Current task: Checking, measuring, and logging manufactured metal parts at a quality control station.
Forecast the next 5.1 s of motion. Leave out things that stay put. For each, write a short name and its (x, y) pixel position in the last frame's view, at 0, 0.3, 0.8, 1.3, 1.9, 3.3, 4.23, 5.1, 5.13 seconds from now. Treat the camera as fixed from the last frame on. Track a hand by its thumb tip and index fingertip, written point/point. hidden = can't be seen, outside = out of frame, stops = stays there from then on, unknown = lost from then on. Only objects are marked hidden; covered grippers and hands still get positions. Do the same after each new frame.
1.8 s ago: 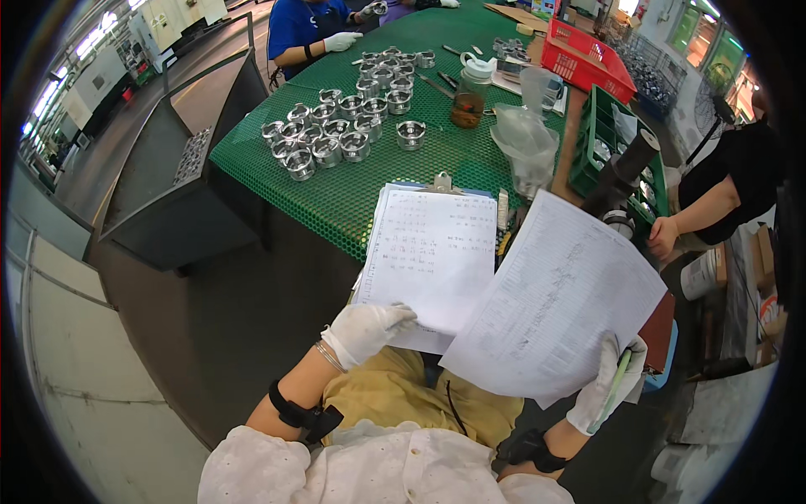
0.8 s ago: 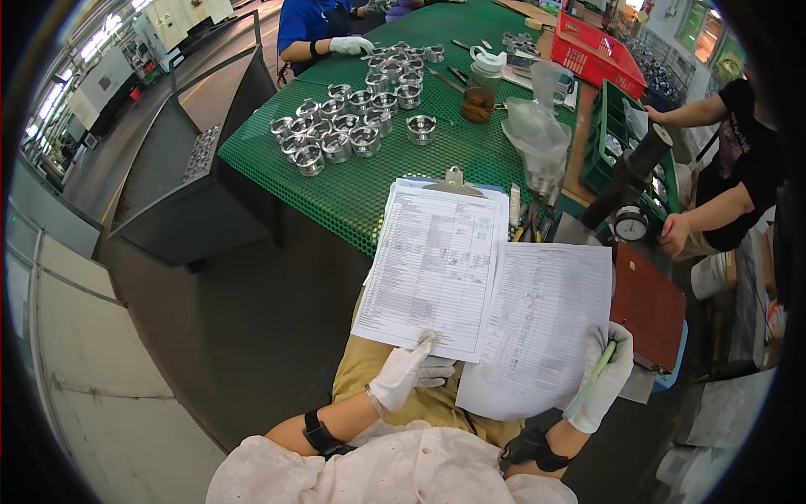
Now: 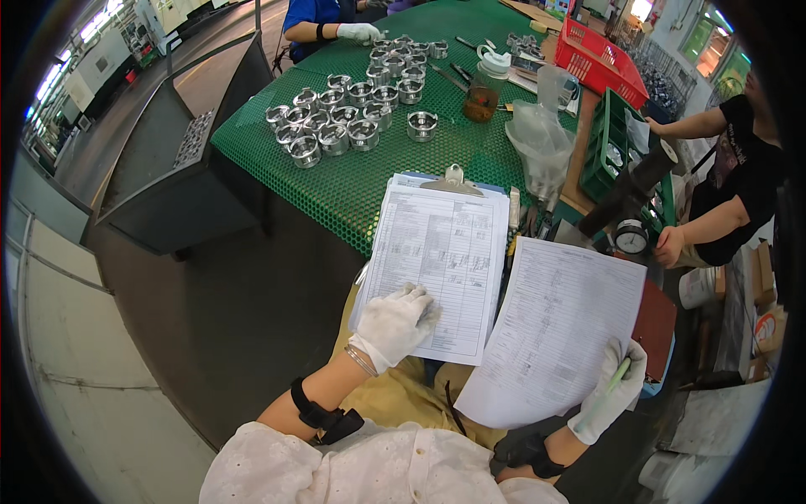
green pen: (611, 384) (587, 371) (485, 298) (466, 229) stops
printed log sheets: (554, 331) (517, 321) (447, 268) (453, 264) stops
left hand: (433, 313)/(429, 300) (439, 295)/(444, 292) (410, 252)/(392, 243) (461, 295)/(458, 269) (467, 276)/(443, 229) (454, 275)/(434, 233) (455, 275)/(436, 231) (448, 273)/(440, 231) (448, 272)/(440, 231)
right hand: (611, 346)/(619, 343) (570, 331)/(585, 331) (502, 268)/(514, 246) (478, 329)/(479, 307) (508, 360)/(504, 367) (532, 293)/(533, 294) (535, 291)/(537, 290) (532, 285)/(535, 282) (531, 287)/(533, 284)

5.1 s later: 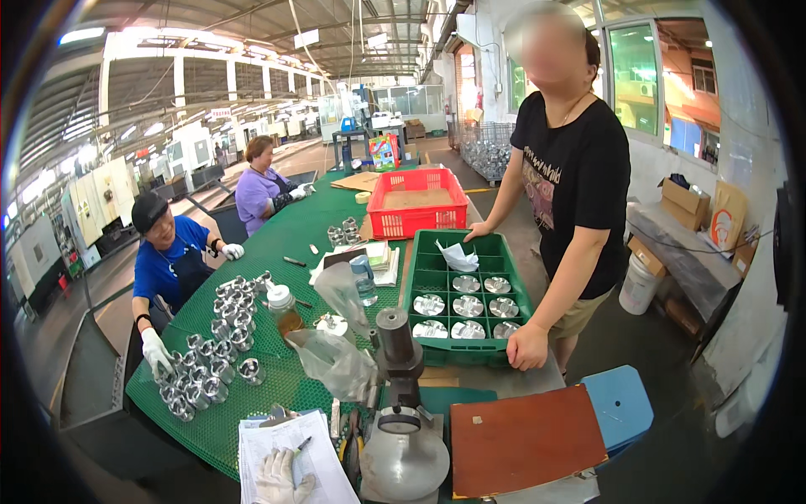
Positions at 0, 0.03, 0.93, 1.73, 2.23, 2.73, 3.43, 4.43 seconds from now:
left hand: (310, 483)/(290, 453) (310, 482)/(290, 454) (325, 475)/(302, 446) unknown
right hand: (403, 463)/(408, 458) (403, 466)/(407, 460) outside outside outside stops

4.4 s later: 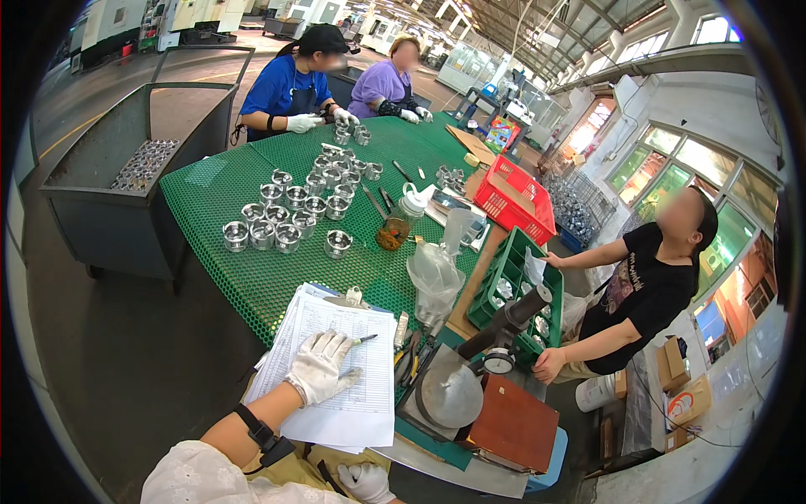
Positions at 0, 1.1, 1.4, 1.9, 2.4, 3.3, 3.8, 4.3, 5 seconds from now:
green pen: (360, 340) (360, 340) (360, 340) (360, 340) (360, 340) (360, 340) (345, 362) (351, 370) (367, 403)
printed log sheets: (343, 373) (343, 373) (343, 373) (343, 373) (343, 373) (343, 373) (343, 373) (343, 373) (357, 361)
left hand: (359, 374)/(351, 340) (359, 374)/(349, 339) (357, 374)/(349, 340) (360, 377)/(353, 342) (348, 369)/(342, 334) (349, 369)/(340, 336) (330, 389)/(323, 357) (288, 398)/(274, 376) (346, 451)/(345, 417)
right hand: (342, 473)/(345, 475) (341, 473)/(343, 473) (339, 473)/(341, 473) (336, 469)/(342, 473) (349, 441)/(341, 450) (334, 419)/(334, 400) (346, 366)/(348, 359) (352, 374)/(347, 360) (351, 386)/(373, 383)

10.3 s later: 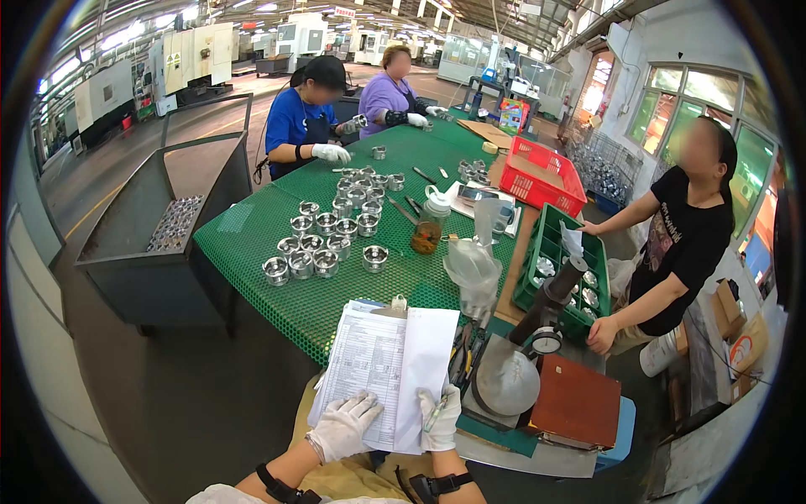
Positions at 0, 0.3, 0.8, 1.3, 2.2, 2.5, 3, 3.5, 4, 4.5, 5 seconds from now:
green pen: (437, 411) (437, 410) (437, 415) (442, 410) (444, 414) (445, 413) (441, 416) (434, 414) (427, 407) (442, 396) (434, 391)
printed log sheets: (424, 375) (426, 373) (426, 377) (431, 371) (432, 373) (432, 372) (431, 375) (423, 376) (415, 370) (428, 353) (428, 357)
inspection form with handwritten back: (369, 369) (369, 369) (369, 369) (369, 369) (369, 369) (369, 369) (369, 369) (369, 369) (369, 369) (363, 375) (288, 310)
left hand: (376, 446)/(379, 406) (376, 444)/(380, 404) (374, 449)/(379, 408) (363, 448)/(372, 416) (345, 440)/(353, 428) (347, 439)/(351, 433) (358, 435)/(351, 432) (380, 453)/(379, 408) (359, 442)/(368, 418) (321, 409)/(327, 397) (254, 369)/(252, 352)
right hand: (419, 393)/(438, 393) (421, 393)/(439, 392) (421, 397)/(439, 396) (426, 390)/(442, 388) (428, 393)/(442, 390) (428, 392)/(442, 390) (424, 393)/(442, 392) (417, 393)/(434, 390) (411, 388)/(428, 383) (429, 373)/(446, 367) (428, 366)/(441, 362)

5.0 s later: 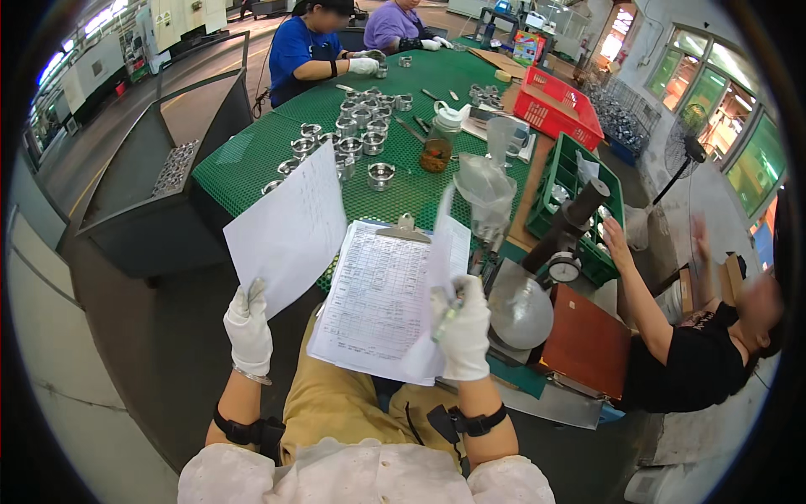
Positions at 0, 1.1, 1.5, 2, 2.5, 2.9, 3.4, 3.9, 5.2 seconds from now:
green pen: (446, 318) (465, 327) (449, 312) (447, 315) (447, 316) stops
inspection form with handwritten back: (290, 231) (393, 270) stops
left hand: (254, 298)/(252, 280) (410, 353)/(405, 332) (401, 357)/(399, 340) (412, 343)/(408, 325) (414, 342)/(406, 317) stops
right hand: (439, 289)/(454, 285) (457, 295)/(451, 293) (443, 294)/(433, 288) (438, 297)/(432, 292) unknown

